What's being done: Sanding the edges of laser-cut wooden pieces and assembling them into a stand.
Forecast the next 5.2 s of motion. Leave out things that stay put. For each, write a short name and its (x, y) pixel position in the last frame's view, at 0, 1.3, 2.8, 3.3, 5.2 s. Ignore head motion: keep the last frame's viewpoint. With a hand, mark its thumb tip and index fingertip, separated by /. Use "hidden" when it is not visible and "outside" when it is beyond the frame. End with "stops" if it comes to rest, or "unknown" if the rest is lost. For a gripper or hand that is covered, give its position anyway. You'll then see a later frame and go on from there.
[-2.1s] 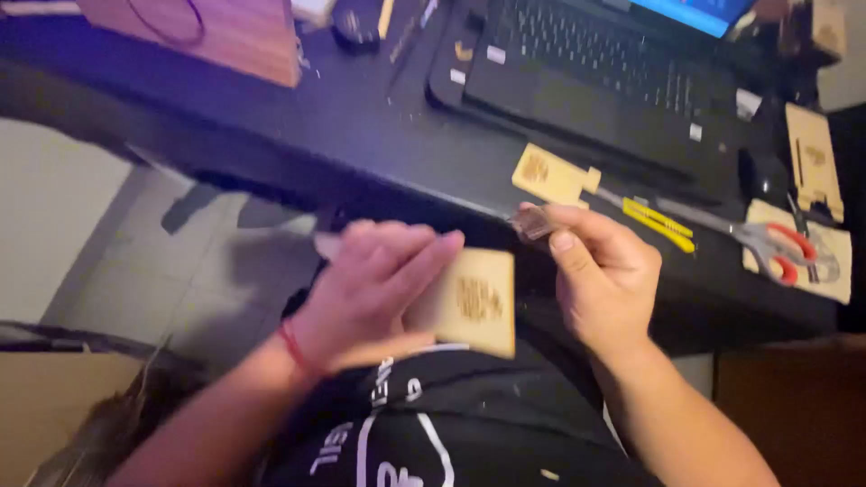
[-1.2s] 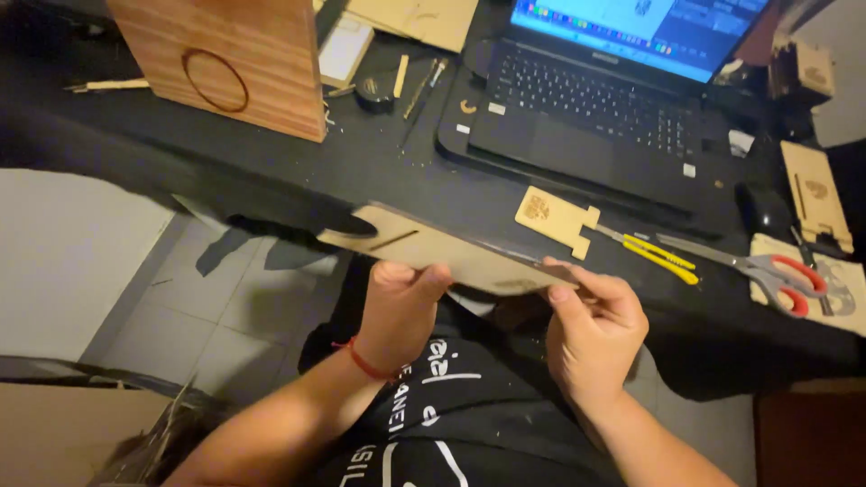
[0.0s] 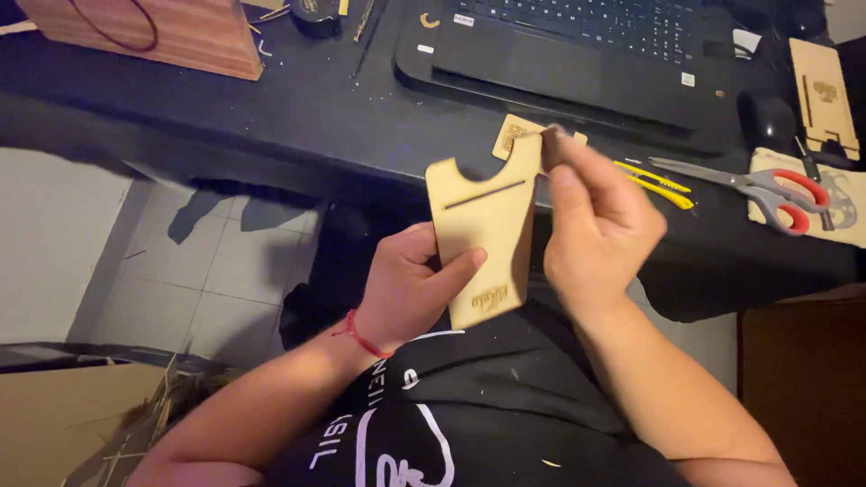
long wooden panel with slot and round notch: (487, 237) (493, 272) (496, 264) (442, 163) (383, 127)
small folded piece of brown sandpaper: (552, 147) (480, 214) (493, 187) (565, 235) (484, 199)
left hand: (477, 256)/(465, 264) (489, 281)/(488, 274) (501, 273)/(502, 255) (509, 230)/(506, 222) (290, 147)/(419, 21)
right hand: (558, 164)/(567, 137) (505, 227)/(483, 218) (531, 214)/(499, 189) (598, 250)/(579, 244) (515, 235)/(479, 220)

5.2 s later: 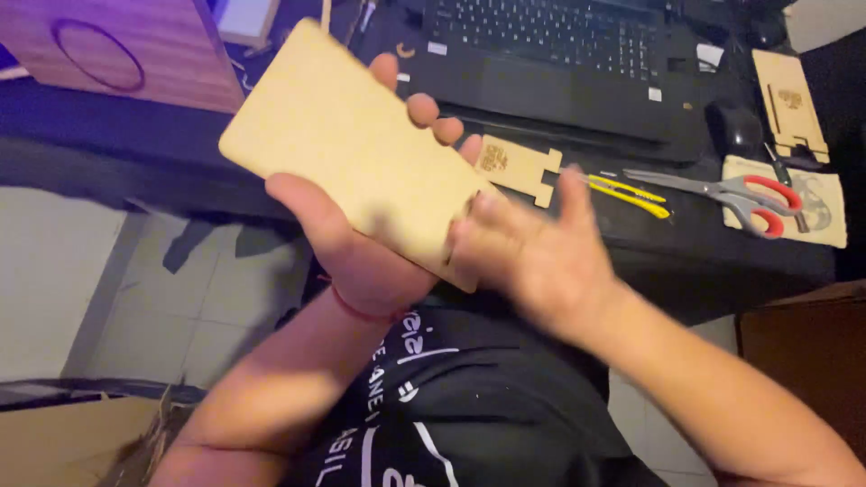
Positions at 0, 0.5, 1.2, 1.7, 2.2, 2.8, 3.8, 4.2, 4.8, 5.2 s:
long wooden panel with slot and round notch: (363, 156) (376, 150) (380, 141) (371, 140) (338, 199) (389, 167) (360, 171) (348, 168) (332, 160) (316, 142)
small folded piece of brown sandpaper: (467, 216) (469, 220) (471, 226) (462, 232) (454, 236) (448, 182) (460, 173) (444, 185) (419, 192) (396, 179)
left hand: (273, 180)/(391, 57) (282, 175)/(403, 62) (293, 166)/(412, 65) (296, 172)/(388, 61) (308, 197)/(320, 193) (314, 201)/(231, 173) (400, 219)/(393, 154) (436, 183)/(436, 197) (371, 196)/(398, 187) (364, 187)/(386, 180)
right hand: (499, 249)/(463, 237) (501, 229)/(465, 218) (493, 278)/(457, 266) (487, 264)/(466, 253) (482, 247)/(457, 241) (474, 203)/(447, 183) (470, 166)/(469, 152) (459, 184)/(461, 164) (425, 202)/(420, 198) (410, 195)/(402, 195)

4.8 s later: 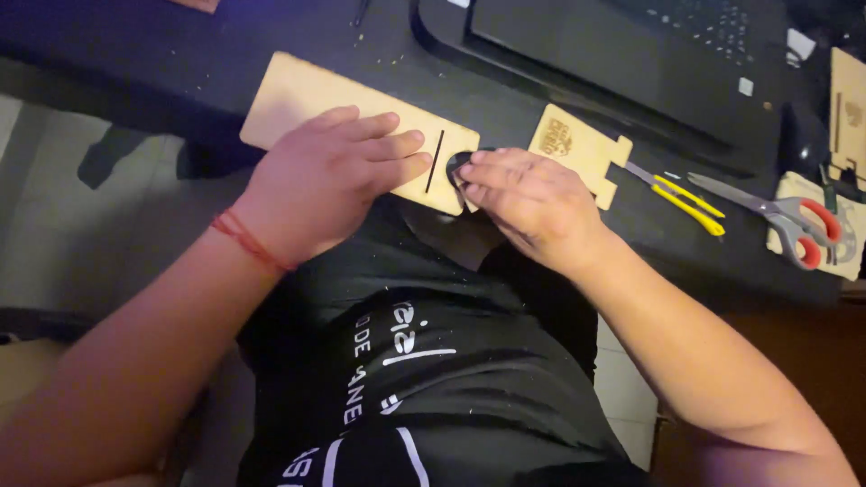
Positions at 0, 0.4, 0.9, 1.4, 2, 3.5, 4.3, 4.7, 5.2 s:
long wooden panel with slot and round notch: (360, 133) (338, 100) (335, 87) (331, 87) (329, 88) (333, 76) (334, 88) (331, 80) (330, 81)
small folded piece of brown sandpaper: (465, 187) (429, 158) (423, 186) (420, 159) (417, 128) (461, 160) (477, 169) (477, 160) (472, 144)
left hand: (392, 176)/(429, 169) (384, 163)/(414, 156) (375, 166)/(403, 162) (375, 169)/(407, 160) (380, 167)/(409, 164) (414, 148)/(418, 164) (422, 147)/(420, 167) stops
right hand: (472, 203)/(465, 195) (445, 183)/(435, 182) (440, 218)/(428, 215) (454, 146)/(436, 147) (444, 150)/(427, 150) (464, 185)/(462, 147) (485, 177)/(476, 156) (486, 162)/(480, 155) (477, 146)/(479, 144)

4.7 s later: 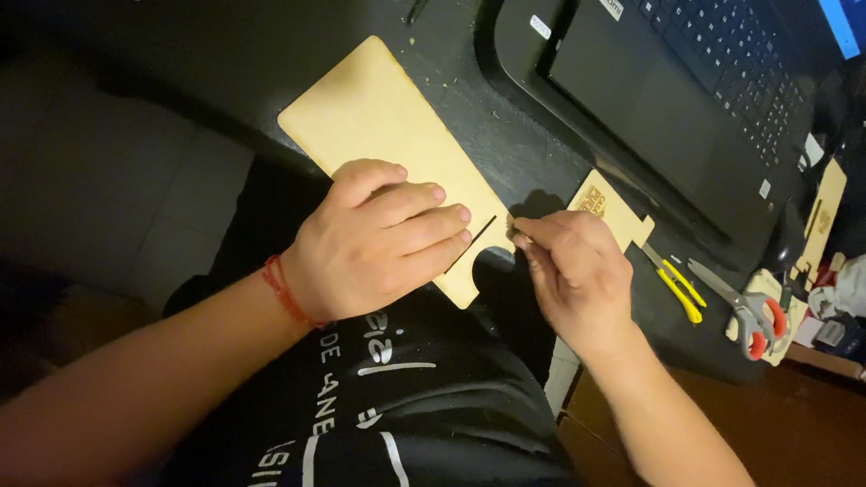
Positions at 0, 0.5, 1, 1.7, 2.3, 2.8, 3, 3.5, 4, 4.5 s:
long wooden panel with slot and round notch: (399, 165) (400, 165) (399, 165) (392, 166) (396, 173) (395, 181) (400, 179) (397, 173) (409, 180) (408, 185)
small folded piece of brown sandpaper: (513, 229) (507, 203) (474, 176) (423, 101) (450, 130) (397, 70) (425, 116) (376, 27) (382, 88) hidden
left hand: (466, 220)/(457, 240) (468, 222)/(459, 236) (463, 223)/(461, 231) (452, 221)/(457, 227) (456, 219)/(456, 230) (450, 220)/(452, 234) (449, 223)/(450, 236) (455, 239)/(448, 240) (456, 245)/(442, 235) (457, 266)/(451, 239)
right hand: (522, 235)/(518, 225) (513, 207)/(516, 205) (481, 183)/(488, 187) (430, 109)/(444, 128) (453, 133)/(461, 146) (408, 80)/(420, 95) (418, 105)/(435, 115) (382, 38)/(404, 50) (376, 89)/(399, 96) (322, 76)/(352, 82)

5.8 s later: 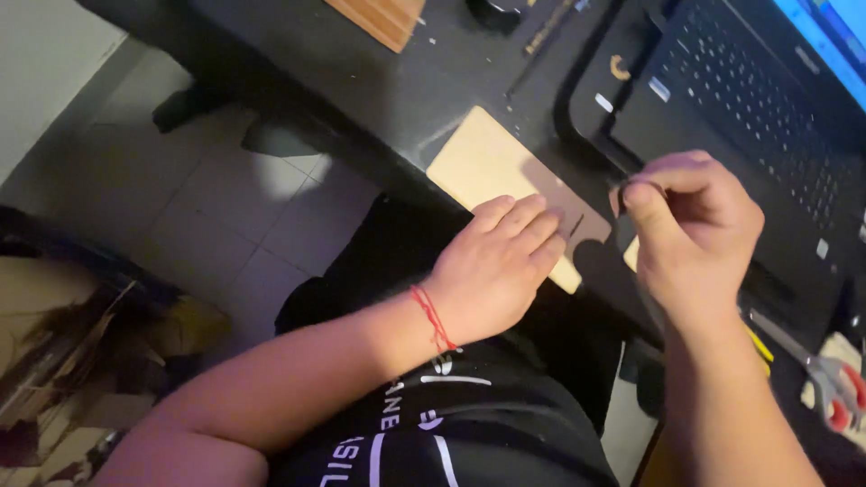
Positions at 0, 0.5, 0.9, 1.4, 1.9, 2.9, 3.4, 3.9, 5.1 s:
small folded piece of brown sandpaper: (620, 198) (533, 258) (519, 242) (514, 245) (463, 203) (483, 213) (520, 245) (534, 256) (664, 304)
left hand: (533, 262)/(559, 244) (493, 155)/(498, 152) (496, 157)/(506, 155) (497, 157)/(504, 153) (493, 156)/(498, 155) (465, 123)/(507, 153) (463, 119)/(506, 146) (457, 119)/(504, 142) (490, 142)/(512, 150)
right hand: (625, 175)/(639, 198) (531, 251)/(565, 265) (509, 233)/(543, 245) (509, 233)/(543, 250) (467, 203)/(503, 217) (481, 209)/(505, 214) (519, 243)/(552, 256) (527, 251)/(555, 257) (672, 290)/(673, 306)

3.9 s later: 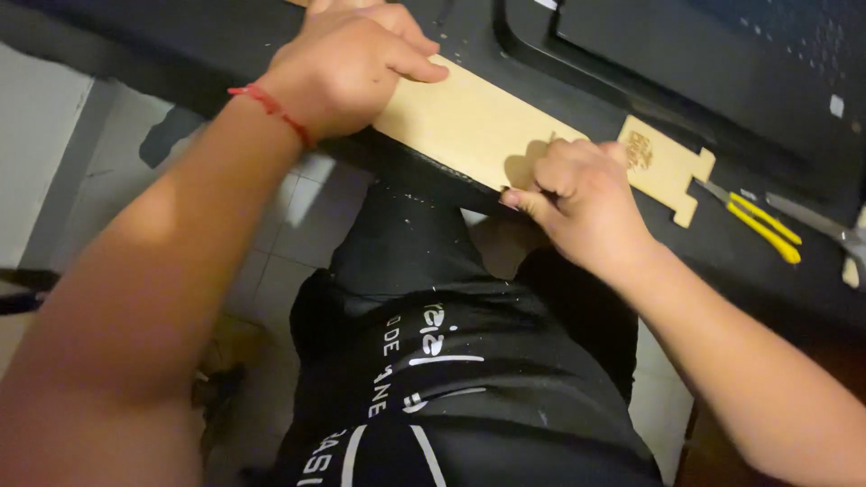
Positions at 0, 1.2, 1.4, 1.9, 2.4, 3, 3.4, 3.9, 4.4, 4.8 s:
long wooden panel with slot and round notch: (482, 135) (488, 124) (494, 127) (493, 128) (501, 135) (498, 133) (493, 138) (494, 134) (493, 139) (497, 131)
small folded piece of brown sandpaper: (507, 196) (668, 213) (555, 199) (562, 190) (531, 190) (559, 198) (548, 170) (546, 199) (543, 200) (514, 183)
left hand: (380, 60)/(444, 76) (424, 77)/(453, 81) (499, 151)/(516, 89) (494, 131)/(515, 104) stops
right hand: (499, 192)/(531, 191) (674, 195)/(678, 212) (560, 191)/(576, 201) (545, 185)/(580, 197) (525, 189)/(573, 202) (547, 193)/(584, 203) (546, 171)/(574, 183) (546, 189)/(590, 201) (537, 195)/(573, 205) (518, 184)/(554, 189)

